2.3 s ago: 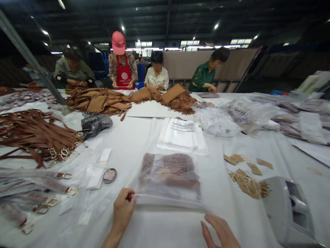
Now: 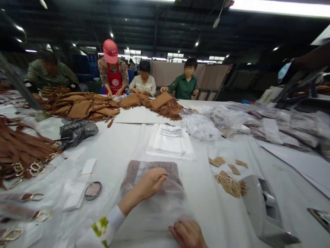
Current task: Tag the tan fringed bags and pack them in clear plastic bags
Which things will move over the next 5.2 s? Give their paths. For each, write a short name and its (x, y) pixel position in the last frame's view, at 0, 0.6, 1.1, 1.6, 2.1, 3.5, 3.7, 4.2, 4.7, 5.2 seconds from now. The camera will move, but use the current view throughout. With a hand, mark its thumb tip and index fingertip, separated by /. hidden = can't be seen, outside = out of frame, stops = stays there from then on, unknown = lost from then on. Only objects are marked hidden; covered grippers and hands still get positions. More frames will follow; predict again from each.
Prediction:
tan fringed bag in clear plastic bag: (153, 187) (153, 189) (154, 187) (153, 186) (153, 184) (154, 194) (153, 204) (154, 197) (154, 204) (153, 206)
left hand: (166, 175)/(170, 177) (185, 189)/(184, 178) (162, 213)/(166, 188) (143, 235)/(149, 213) (145, 222)/(145, 217) (113, 234)/(126, 220) (115, 238)/(124, 232) (117, 204)/(118, 216) (115, 207)/(115, 215) (114, 211)/(114, 216)
right hand: (174, 223)/(175, 225) (197, 236)/(189, 223) (204, 233)/(198, 218) (158, 225)/(153, 221) (152, 212)/(147, 207) (193, 234)/(180, 225) (190, 235)/(181, 233) (189, 206)/(187, 208) (187, 206)/(188, 218) (184, 206)/(187, 213)

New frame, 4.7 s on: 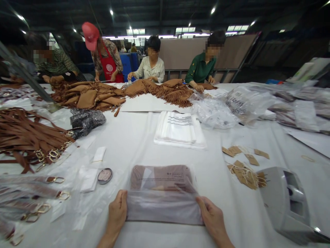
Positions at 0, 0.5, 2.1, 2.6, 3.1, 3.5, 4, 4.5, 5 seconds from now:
right hand: (198, 197)/(199, 208) (195, 197)/(198, 203) outside outside outside (260, 234)/(257, 235) (197, 202)/(195, 209) (184, 190)/(181, 181) (176, 194)/(180, 200)

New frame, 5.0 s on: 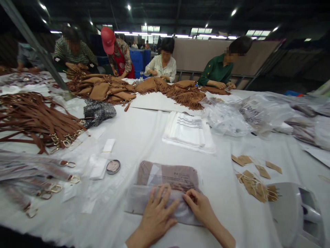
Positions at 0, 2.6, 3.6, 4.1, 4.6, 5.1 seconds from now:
left hand: (171, 216)/(176, 199) (144, 203)/(143, 185) (136, 195)/(136, 182) (137, 195)/(136, 181) (137, 196)/(137, 182) (137, 190)/(129, 176)
right hand: (184, 194)/(186, 201) (207, 197)/(209, 197) (141, 191)/(145, 195) (141, 184)/(141, 184) (143, 177)/(145, 173) (203, 193)/(211, 192)

